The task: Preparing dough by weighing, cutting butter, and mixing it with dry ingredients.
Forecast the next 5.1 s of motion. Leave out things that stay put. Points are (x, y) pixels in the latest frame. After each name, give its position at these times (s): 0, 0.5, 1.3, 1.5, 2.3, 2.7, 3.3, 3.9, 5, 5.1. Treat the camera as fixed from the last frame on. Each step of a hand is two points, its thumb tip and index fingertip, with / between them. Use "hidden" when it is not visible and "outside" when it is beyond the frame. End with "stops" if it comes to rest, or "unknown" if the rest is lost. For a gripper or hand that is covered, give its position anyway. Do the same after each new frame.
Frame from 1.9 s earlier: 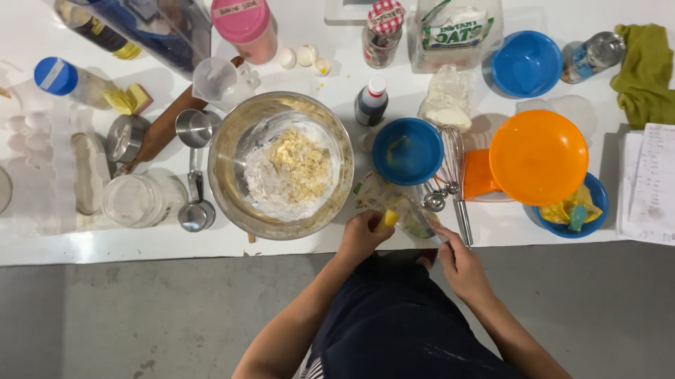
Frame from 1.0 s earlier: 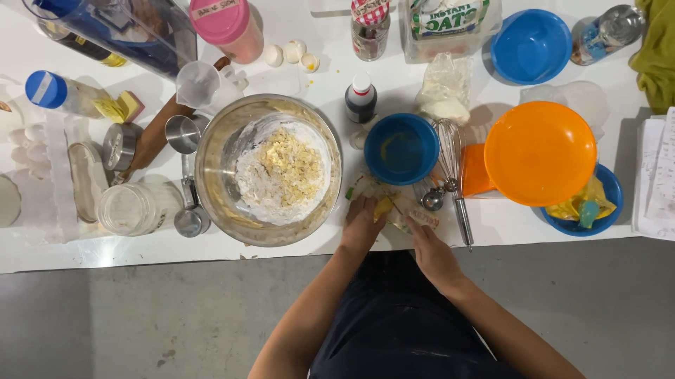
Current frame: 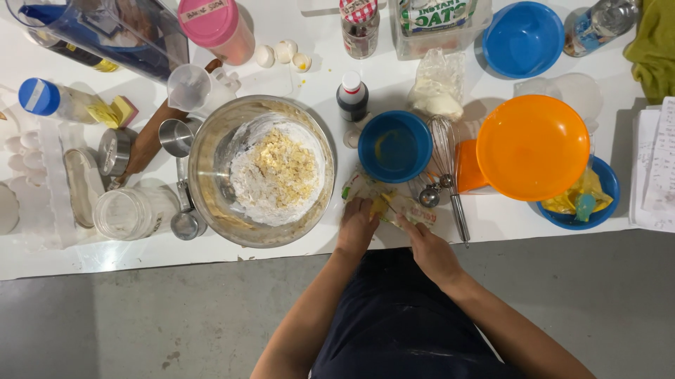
table knife: (394, 211) (393, 211) (392, 211) (391, 211) (388, 211) (387, 215) (388, 213) (395, 220) (312, 183) (313, 187)
square butter slice: hidden hidden hidden hidden hidden (390, 197) (390, 197) (386, 197) (294, 150) (290, 155)
left hand: (376, 217)/(371, 201) (375, 216)/(370, 201) (377, 214)/(371, 201) (375, 213)/(371, 200) (374, 213)/(369, 200) (374, 214)/(369, 200) (373, 210)/(367, 198) (377, 217)/(368, 196) (274, 206)/(270, 180) (286, 205)/(289, 177)
right hand: (412, 240)/(400, 214) (411, 240)/(401, 214) (410, 243)/(402, 218) (412, 240)/(402, 214) (408, 240)/(398, 214) (408, 248)/(395, 219) (408, 241)/(398, 217) (410, 246)/(400, 223) (334, 207)/(309, 189) (326, 210)/(306, 193)

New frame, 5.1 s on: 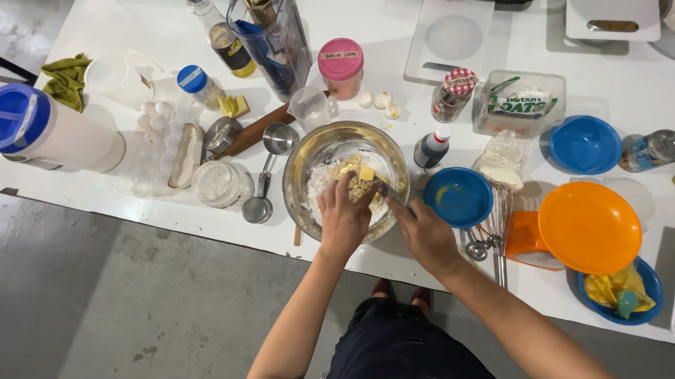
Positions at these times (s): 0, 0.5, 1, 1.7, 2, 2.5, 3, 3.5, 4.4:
table knife: (394, 197) (395, 206) (471, 261) (468, 263) (468, 266) (468, 264) (473, 272) (461, 270) (459, 261)
butter block: hidden hidden (440, 237) (442, 233) (443, 237) (444, 234) (423, 240) stops
square butter slice: (367, 174) (380, 185) stops
small butter slice: hidden hidden hidden hidden hidden hidden (346, 182) (335, 202) (335, 202)
left hand: (364, 207)/(378, 183) (344, 198)/(334, 173) (435, 246)/(437, 230) (443, 242)/(445, 232) (439, 237)/(442, 227) (442, 237)/(443, 229) (352, 186)/(346, 172) (425, 247)/(430, 233) (429, 246)/(425, 228)
right hand: (398, 220)/(388, 199) (410, 236)/(401, 215) (495, 298)/(491, 271) (483, 290)/(477, 272) (487, 293)/(481, 277) (487, 290)/(479, 272) (491, 293)/(485, 282) (477, 294)/(472, 278) (474, 293)/(471, 272)

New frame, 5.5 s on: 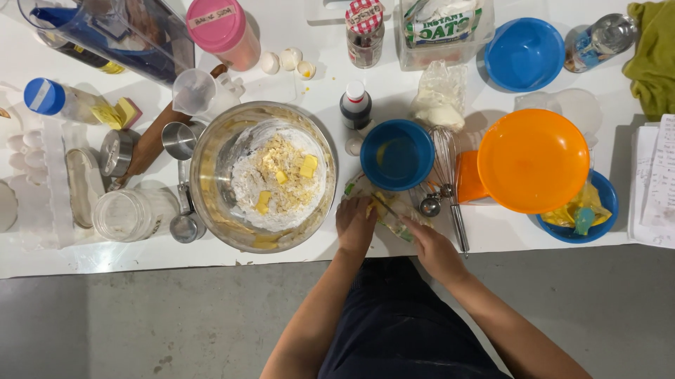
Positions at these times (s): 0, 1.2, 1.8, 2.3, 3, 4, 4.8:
table knife: (393, 214) (390, 220) (389, 218) (389, 220) (404, 217) (407, 222) (418, 229)
butter block: (371, 207) (374, 209) (373, 207) (377, 207) (376, 203) (382, 213) (381, 196)
left hand: (373, 210)/(370, 202) (370, 206)/(367, 204) (370, 204)/(369, 203) (370, 205)/(368, 202) (377, 208)/(368, 206) (354, 209)/(344, 202) (378, 209)/(374, 192)
right hand: (414, 238)/(402, 216) (411, 239)/(400, 220) (412, 245)/(401, 222) (409, 252)/(396, 222) (429, 247)/(418, 223) (434, 249)/(420, 227) (438, 251)/(432, 233)

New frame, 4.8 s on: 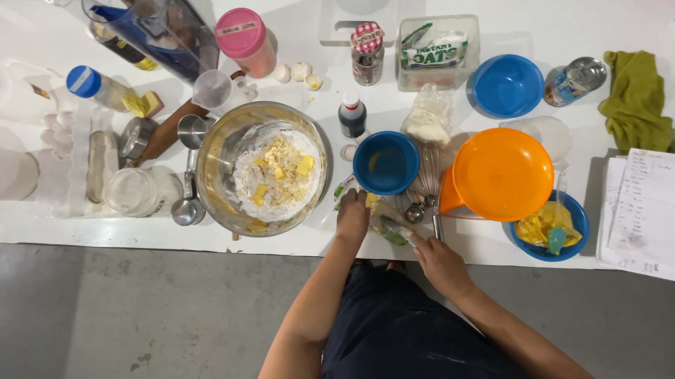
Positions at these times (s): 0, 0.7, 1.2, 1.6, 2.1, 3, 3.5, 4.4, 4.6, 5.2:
table knife: (401, 231) (401, 226) (400, 225) (397, 224) (401, 200) (384, 212) stops
butter block: (371, 200) (359, 197) (308, 190) (265, 179) stops
blue bowl with butter smear: (386, 163) (386, 163) (386, 163) (386, 163) (386, 163) (395, 160) (384, 165) (260, 137) (251, 135) (416, 149)
left hand: (367, 211)/(364, 195) (363, 203)/(355, 194) (307, 198)/(308, 187) (349, 212)/(353, 206) (357, 213)/(361, 200) (239, 181)/(226, 168) (222, 185)/(197, 162) (226, 175)/(210, 153) stops
right hand: (417, 251)/(413, 234) (419, 251)/(414, 234) (420, 248)/(416, 233) (418, 249)/(414, 234) (417, 219)/(415, 206) (404, 184)/(402, 188) (402, 193)/(402, 191) (300, 154)/(295, 121) (293, 150)/(279, 118) (427, 171)/(430, 169)

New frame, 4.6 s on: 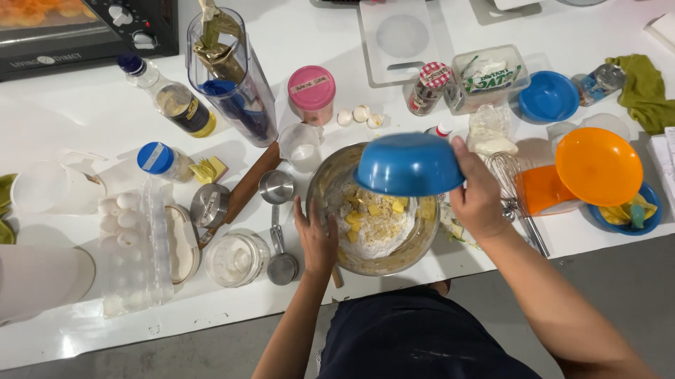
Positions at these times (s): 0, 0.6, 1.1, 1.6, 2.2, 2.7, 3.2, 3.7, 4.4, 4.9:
table knife: (478, 223) (478, 223) (485, 223) (488, 225) (486, 250) (463, 249) (467, 246) (501, 253) (459, 258) (484, 256)
printed butter wrapper: (455, 225) (455, 225) (455, 225) (463, 231) (459, 245) (455, 246) (457, 247) (452, 253) (443, 248) (471, 239)
blue bowl with butter smear: (409, 165) (496, 159) (467, 153) stops
left hand: (332, 217)/(313, 198) (339, 218)/(318, 197) (466, 238)/(466, 214) (436, 222)/(430, 199) (424, 247)/(418, 248) (418, 246)/(414, 249) (424, 255)/(417, 260) (423, 257)/(412, 263) (421, 253)/(413, 258) (452, 267)/(447, 258)
right hand: (457, 171)/(467, 140) (517, 175)/(515, 174) (509, 230)/(506, 221) (514, 238)/(512, 224) (504, 270)/(499, 260) (475, 273)/(473, 258) (480, 272)/(476, 256) (515, 277)/(512, 262) (478, 289)/(475, 270) (499, 286)/(497, 267)

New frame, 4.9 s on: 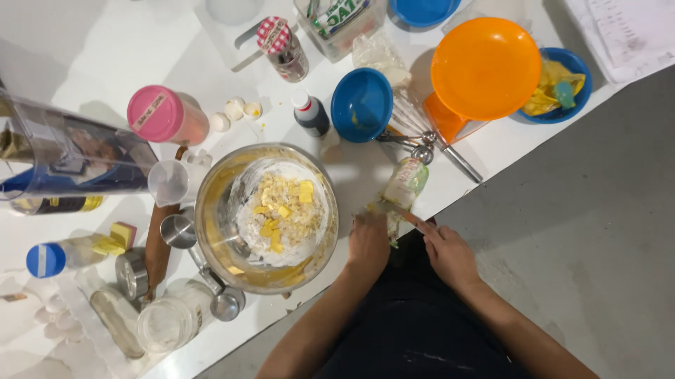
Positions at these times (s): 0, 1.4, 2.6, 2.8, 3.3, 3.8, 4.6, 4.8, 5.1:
table knife: (406, 216) (407, 224) (400, 235) (404, 239) (362, 221) (355, 206) (426, 187) (456, 196) (438, 191)
printed butter wrapper: (401, 194) (402, 198) (403, 196) (404, 195) (389, 194) stops
left hand: (383, 235)/(378, 225) (402, 193)/(385, 190) (401, 189)/(386, 189) (398, 190)/(386, 190) (282, 195)/(288, 173) (221, 265)/(201, 246) (235, 259)/(216, 243) (356, 261)/(356, 242) (381, 235)/(361, 228)
right hand: (427, 242)/(420, 223) (426, 249)/(418, 227) (430, 259)/(421, 240) (435, 258)/(424, 241) (393, 234)/(380, 218) (393, 219)/(373, 206) (453, 190)/(447, 193) (485, 202)/(483, 207) (463, 197)/(458, 199)

